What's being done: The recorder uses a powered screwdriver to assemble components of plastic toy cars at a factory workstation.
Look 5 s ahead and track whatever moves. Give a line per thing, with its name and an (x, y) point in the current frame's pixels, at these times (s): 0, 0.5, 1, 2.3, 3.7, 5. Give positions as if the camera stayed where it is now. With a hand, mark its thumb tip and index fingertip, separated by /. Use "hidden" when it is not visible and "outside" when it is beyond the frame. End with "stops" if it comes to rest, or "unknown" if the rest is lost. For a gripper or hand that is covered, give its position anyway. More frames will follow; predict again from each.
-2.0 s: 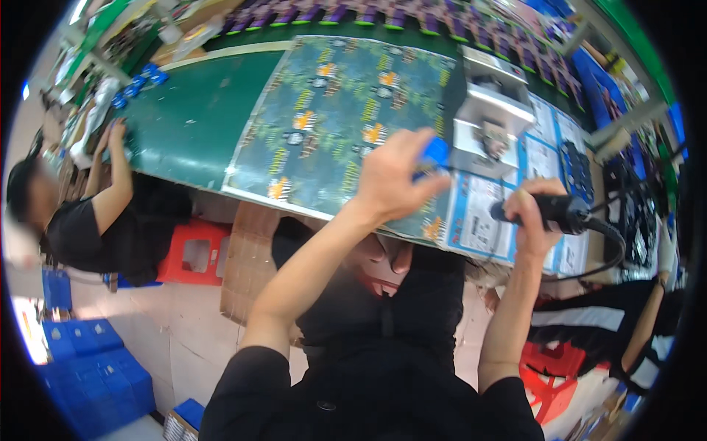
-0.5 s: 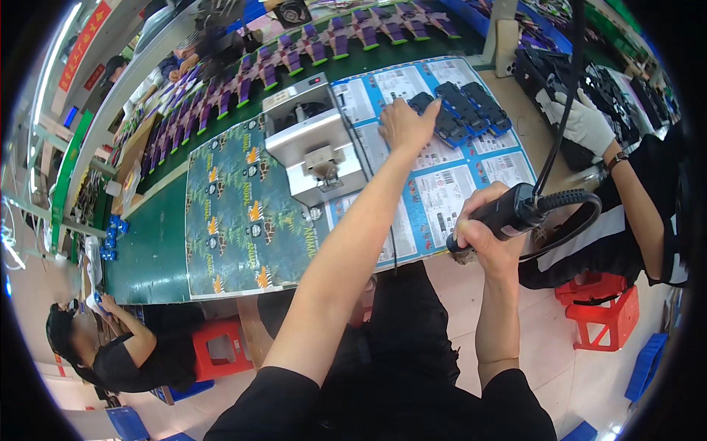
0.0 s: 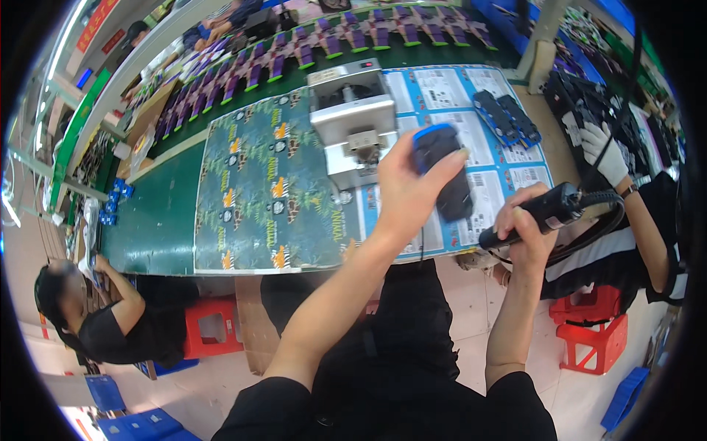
black powered screwdriver: (536, 215) (407, 125) (402, 154) (296, 216) (369, 199) (316, 241)
blue toy car: (444, 171) (277, 243) (287, 241) (286, 248) (295, 230) (293, 228)
left hand: (455, 156)/(439, 136) (290, 213)/(300, 208) (312, 207)/(315, 199) (322, 224)/(310, 210) (317, 215)/(310, 191) (312, 205)/(316, 194)
right hand: (515, 210)/(518, 201) (373, 101)/(382, 103) (413, 96)/(398, 106) (266, 229)/(285, 208) (366, 170)/(350, 175) (302, 264)/(305, 231)

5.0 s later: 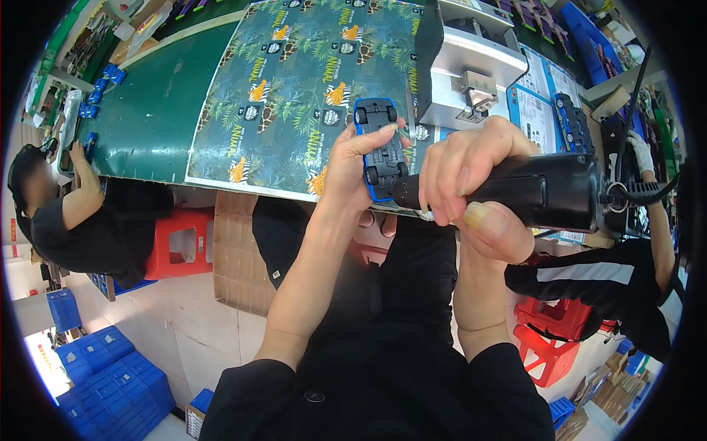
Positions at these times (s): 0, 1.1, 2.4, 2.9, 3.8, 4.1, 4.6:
black powered screwdriver: (508, 192) (539, 177) (539, 160) (538, 181) (547, 130) stops
blue toy car: (381, 150) (162, 107) (189, 99) (251, 128) (279, 130) (326, 134) (323, 135)
left hand: (389, 128)/(390, 117) (183, 129)/(139, 113) (274, 94)/(245, 68) (270, 95)/(244, 75) (216, 104)/(292, 104) (260, 92)/(337, 103) (259, 95)/(337, 105)
right hand: (476, 218)/(474, 169) (536, 163)/(536, 160) (513, 135)/(518, 138) (534, 158)/(540, 155) (508, 208)/(548, 196) (366, 180)/(370, 138) (368, 194)/(362, 161)

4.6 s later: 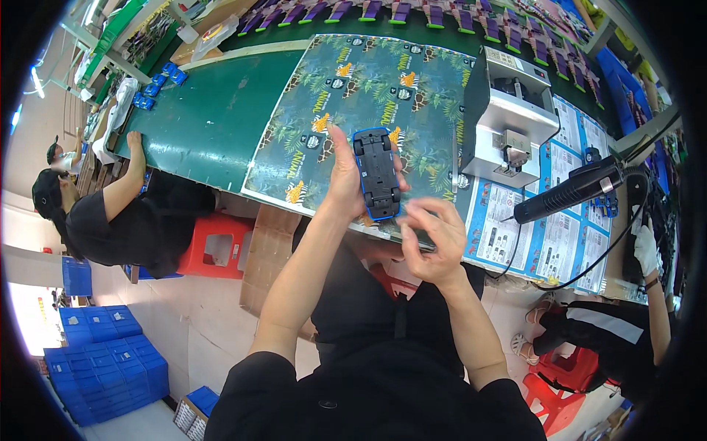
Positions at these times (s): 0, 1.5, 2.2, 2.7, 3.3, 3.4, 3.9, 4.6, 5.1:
blue toy car: (377, 174) (378, 176) (390, 179) (433, 174) (449, 168) (451, 169) (456, 174) (455, 184) (457, 198)
left hand: (325, 130)/(392, 149) (331, 127)/(394, 150) (342, 124)/(406, 153) (383, 134)/(408, 139) (426, 194)/(416, 178) (425, 191)/(415, 179) (427, 190)/(419, 178) stops
right hand: (410, 232)/(409, 203) (413, 228)/(405, 199) (415, 203)/(417, 186) (433, 195)/(423, 186) (442, 197)/(441, 181) (440, 199)/(442, 180) (436, 203)/(449, 178) (421, 216)/(447, 181) (424, 217)/(442, 188)

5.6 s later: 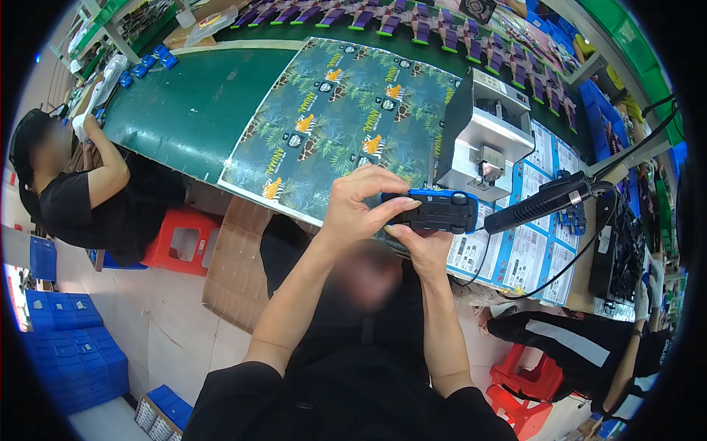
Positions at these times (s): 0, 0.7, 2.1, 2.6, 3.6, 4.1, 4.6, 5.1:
blue toy car: (431, 212) (411, 206) (366, 174) (371, 177) (372, 186) stops
left hand: (406, 204)/(407, 191) (405, 206)/(411, 190) (368, 160)/(375, 159) (372, 166)/(379, 162) (381, 178)/(385, 169) stops
right hand: (391, 227)/(409, 201) (377, 237)/(396, 200) (406, 230)/(402, 195) (412, 216)/(415, 177) (410, 196)/(412, 163) (404, 198)/(411, 158) (409, 198)/(402, 168) (411, 199)/(408, 168)

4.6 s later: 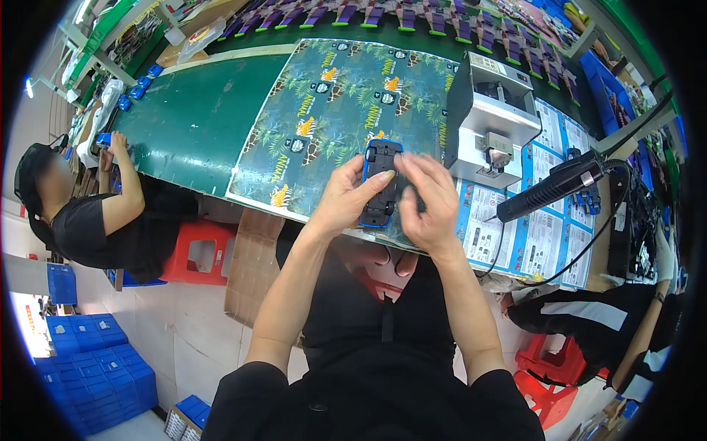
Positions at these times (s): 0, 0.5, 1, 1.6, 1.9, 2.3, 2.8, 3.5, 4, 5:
black powered screwdriver: (551, 187) (551, 187) (551, 187) (551, 187) (551, 187) (551, 187) (551, 187) (568, 198) (597, 251) (565, 144)
blue toy car: (381, 183) (381, 183) (381, 183) (372, 139) (375, 160) (207, 112) (171, 101) stops
blue toy car: (565, 175) (565, 175) (565, 175) (565, 175) (565, 175) (565, 175) (565, 175) (565, 175) (555, 167) (408, 204)
left hand: (389, 175)/(391, 164) (390, 176)/(392, 167) (389, 176)/(391, 166) (380, 163)/(379, 124) (383, 203)/(389, 149) (228, 151)/(192, 125) (224, 149)/(201, 138) (349, 145)/(355, 124) (560, 170)/(535, 145) (416, 187)/(416, 181)
right hand: (418, 193)/(408, 164) (420, 194)/(414, 163) (424, 193)/(415, 166) (439, 192)/(439, 173) (440, 192)/(439, 172) (432, 193)/(428, 171) (434, 192)/(431, 173) (558, 183)/(558, 173) (585, 233)/(593, 229) (540, 109)/(547, 115)

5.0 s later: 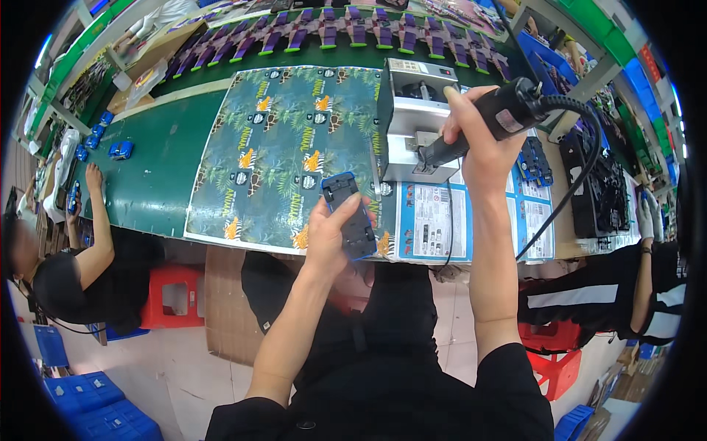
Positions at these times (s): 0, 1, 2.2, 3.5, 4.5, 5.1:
black powered screwdriver: (486, 123) (466, 178) (466, 189) (509, 134) (499, 229) (455, 235)
blue toy car: (349, 215) (366, 221) (369, 222) (359, 213) (376, 204) (353, 205)
left hand: (353, 198)/(354, 192) (380, 206)/(378, 198) (377, 206)/(376, 198) (373, 210)/(363, 191) (387, 201)/(373, 178) (364, 197)/(353, 180)
right hand: (452, 96)/(462, 100) (458, 161)/(458, 152) (506, 179)/(490, 170) (488, 102)/(496, 103) (551, 220)/(528, 206) (445, 239)/(447, 216)

